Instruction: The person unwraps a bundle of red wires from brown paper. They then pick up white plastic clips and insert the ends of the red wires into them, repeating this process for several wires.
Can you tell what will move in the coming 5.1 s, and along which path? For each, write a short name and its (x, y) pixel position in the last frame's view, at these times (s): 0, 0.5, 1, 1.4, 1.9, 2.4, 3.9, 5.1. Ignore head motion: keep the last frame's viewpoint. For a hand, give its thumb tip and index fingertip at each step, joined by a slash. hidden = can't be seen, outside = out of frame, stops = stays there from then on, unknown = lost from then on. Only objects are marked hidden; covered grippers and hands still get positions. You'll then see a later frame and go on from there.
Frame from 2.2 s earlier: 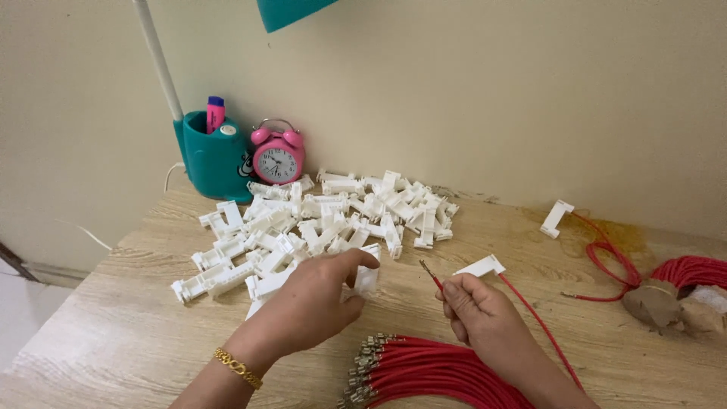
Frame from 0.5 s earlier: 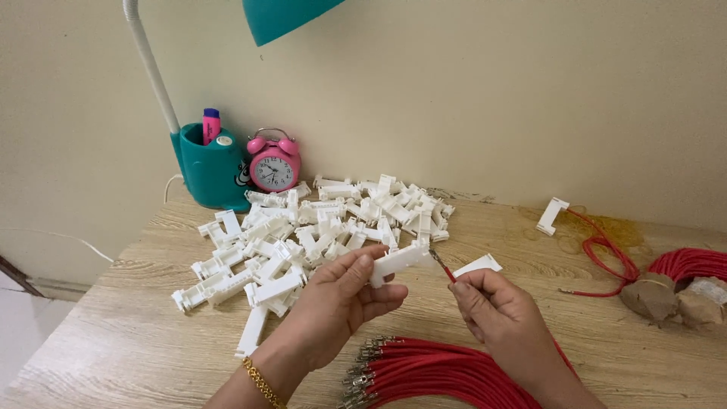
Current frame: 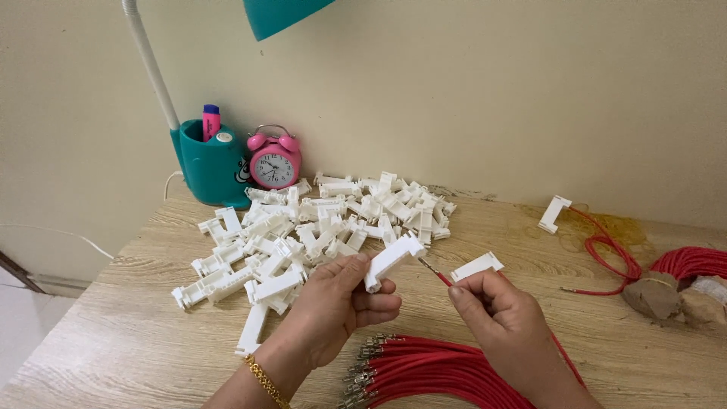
white plastic clip: (477, 266) (477, 266) (477, 266) (477, 266) (477, 266) (477, 266) (477, 266) (461, 274)
white plastic clip: (393, 260) (394, 262) (400, 263) (399, 267) (402, 275) (404, 275) (507, 243) (458, 255)
red wire: (567, 359) (567, 359) (567, 359) (567, 359) (567, 359) (567, 359) (567, 359) (492, 279)
red wire: (444, 279) (445, 279) (451, 276) (449, 282) (450, 288) (453, 286) (539, 353) (487, 267)
left hand: (364, 254)/(383, 267) (364, 255)/(384, 254) (380, 267)/(394, 249) (383, 274)/(398, 245) (392, 286)/(404, 252) (392, 290)/(406, 251) (329, 251)/(339, 227) (365, 277)/(367, 260)
right hand: (455, 293)/(453, 305) (455, 295)/(457, 306) (458, 292)/(461, 307) (457, 297)/(465, 315) (458, 302)/(465, 319) (459, 301)/(460, 316) (526, 272)/(525, 270) (444, 309)/(443, 309)

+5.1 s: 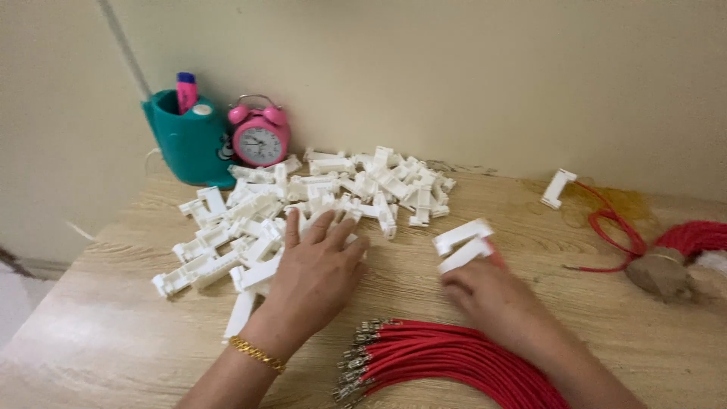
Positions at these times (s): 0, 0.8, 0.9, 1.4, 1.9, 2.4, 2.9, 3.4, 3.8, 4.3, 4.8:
white plastic clip: (466, 256) (623, 280) (652, 291) (631, 264) stops
white plastic clip: (462, 235) (666, 261) (700, 269) (678, 252) stops
white plastic clip: hidden hidden hidden hidden hidden hidden (348, 210) (374, 280) (375, 290) (372, 296) (361, 238)
red wire: (500, 261) outside outside outside stops
red wire: (496, 250) outside outside (709, 340) stops
left hand: (364, 260)/(366, 242) (452, 363)/(463, 338) (446, 356)/(456, 333) (354, 276)/(380, 257) (367, 255)/(374, 231) (355, 248)/(356, 249) (357, 227)/(354, 191) (399, 258)/(400, 248) (399, 256)/(401, 253) (387, 248)/(394, 249) (354, 223)/(348, 199)
right hand: (446, 290)/(445, 291) (617, 347)/(650, 373) (667, 365)/(707, 390) (499, 302)/(523, 314) (413, 318)/(418, 325) (420, 329)/(427, 327) (444, 274)/(439, 291) (444, 270)/(447, 288) (444, 276)/(449, 289) (441, 277)/(441, 277) (442, 283)/(443, 293)

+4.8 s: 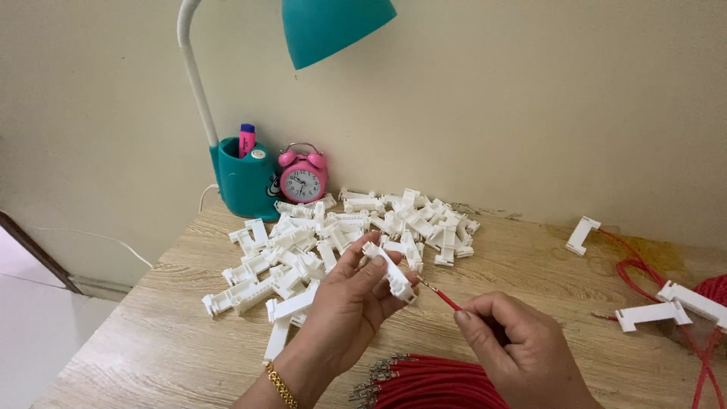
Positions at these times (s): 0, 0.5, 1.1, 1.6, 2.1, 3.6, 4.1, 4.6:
white plastic clip: (389, 272) (408, 295) (407, 294) (406, 289) (408, 279) (420, 293) (416, 284) (455, 271)
red wire: (449, 301) (453, 294) (454, 294) (454, 299) (449, 302) (448, 307) (436, 299) (462, 295)
left hand: (384, 258)/(379, 236) (406, 282)/(400, 246) (404, 281)/(402, 261) (402, 282)/(401, 263) (409, 288)/(406, 262) (425, 302)/(423, 279) (396, 293)/(399, 262) (411, 282)/(414, 247)
right hand: (462, 319)/(464, 328) (468, 309)/(468, 323) (470, 310)/(469, 325) (471, 314)/(477, 330) (464, 317)/(464, 325) (459, 318)/(464, 330) (455, 305)/(451, 304) (491, 291)/(477, 284)

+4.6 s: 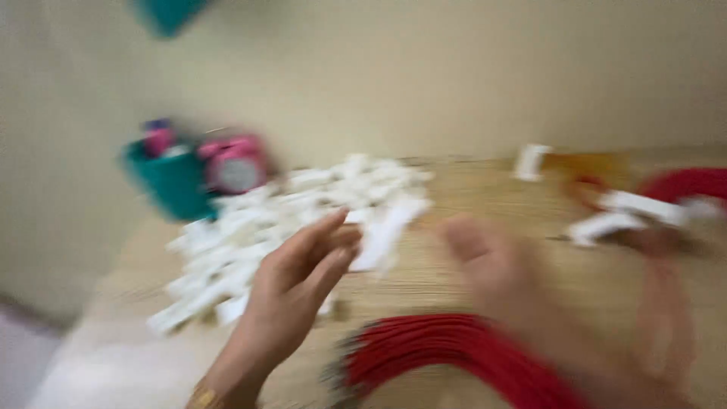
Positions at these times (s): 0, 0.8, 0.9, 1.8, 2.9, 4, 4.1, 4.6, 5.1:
white plastic clip: (386, 233) (359, 266) stops
white plastic clip: hidden (354, 262) (351, 263) (348, 248) (370, 259) (348, 257) (348, 257) (353, 259) (356, 254)
red wire: (401, 258) (386, 262) stops
red wire: hidden hidden hidden (405, 257) (400, 261) (412, 241) (409, 247) (404, 253) (405, 255)
left hand: (348, 254)/(348, 216) (338, 277)/(342, 259) (337, 277)/(336, 272) (334, 247)/(347, 217) (356, 252)/(369, 250) (337, 253)/(348, 226) (337, 248)/(347, 228) (342, 248)/(354, 226) (348, 251)/(355, 227)
right hand: (438, 242)/(425, 238) (405, 290)/(402, 295) (378, 329)/(385, 326) (415, 260)/(409, 269) (404, 278)/(408, 284) (425, 256)/(419, 269) (421, 260)/(417, 275) (415, 267)/(419, 278) (418, 266)/(417, 273)

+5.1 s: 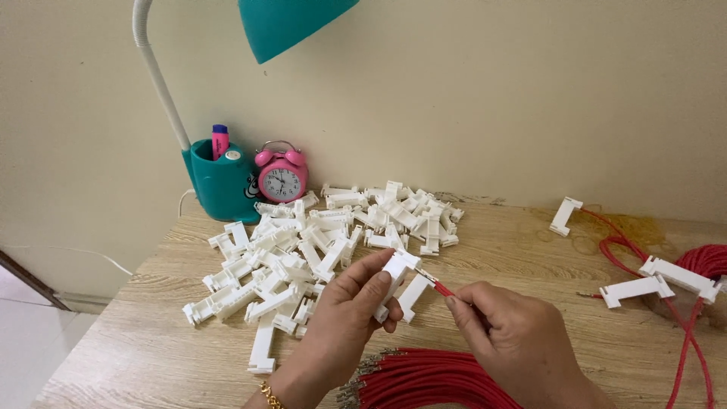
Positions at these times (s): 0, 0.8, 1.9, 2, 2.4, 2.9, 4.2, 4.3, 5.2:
white plastic clip: (412, 295) (412, 295) (412, 295) (405, 298) (500, 233) (550, 253) (401, 308) stops
white plastic clip: (393, 281) (393, 280) (450, 261) (437, 268) (548, 221) (591, 260) (444, 268) stops
white plastic clip: hidden hidden (334, 321) (334, 321) (334, 321) (343, 325) (352, 291) (353, 290) (378, 301)
red wire: (443, 292) (443, 292) (443, 292) (445, 302) (594, 362) (611, 363) (434, 299) stops
red wire: (443, 290) (449, 292) (473, 267) (454, 277) (598, 367) (623, 362) (462, 281) stops
left hand: (388, 276)/(395, 254) (398, 286)/(400, 263) (341, 245)/(345, 219) (343, 250)/(349, 222) (345, 289)/(357, 261) (337, 340)/(346, 314) (360, 305)/(359, 283) (363, 305)/(360, 282) (406, 294)/(414, 294)
right hand: (456, 302)/(453, 309) (455, 305)/(463, 328) (479, 291)/(476, 283) (450, 317)/(460, 294) (554, 267)/(555, 247) (597, 302)/(628, 292) (426, 353)/(432, 354) (428, 349)/(425, 356) (438, 310)/(433, 335)

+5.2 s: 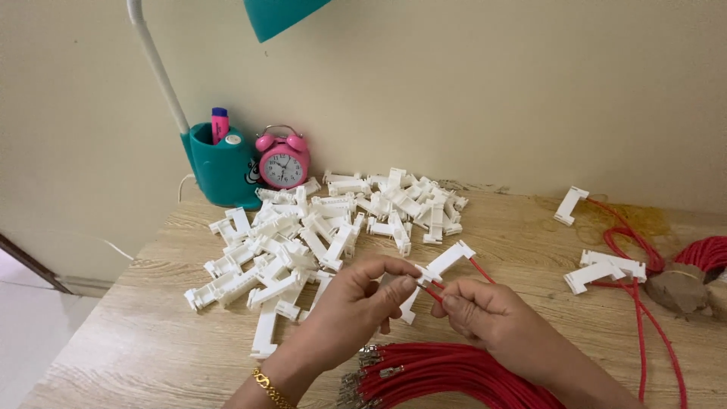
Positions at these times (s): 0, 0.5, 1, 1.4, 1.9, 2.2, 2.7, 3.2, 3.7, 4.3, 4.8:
white plastic clip: (386, 290) (385, 313) (386, 281) (376, 262) (391, 269) (400, 267) (395, 263) (401, 263) (400, 268) stops
red wire: (435, 297) (438, 296) (435, 295) (432, 302) (439, 289) (444, 285) (449, 280) stops
left hand: (413, 283)/(421, 282) (405, 278)/(419, 282) (385, 268)/(386, 234) (372, 255)/(362, 229) (373, 252)/(374, 258) (398, 282)/(399, 247) (385, 267)/(395, 240) (400, 273)/(399, 239) (401, 272)/(401, 242) stops
right hand: (444, 299)/(439, 323) (445, 307)/(443, 310) (446, 305)/(443, 315) (442, 310)/(450, 329) (450, 301)/(448, 313) (454, 295)/(451, 305) (458, 292)/(453, 298) (458, 292)/(457, 295) (460, 292)/(460, 297) (463, 289)/(467, 300) (464, 292)/(468, 303)

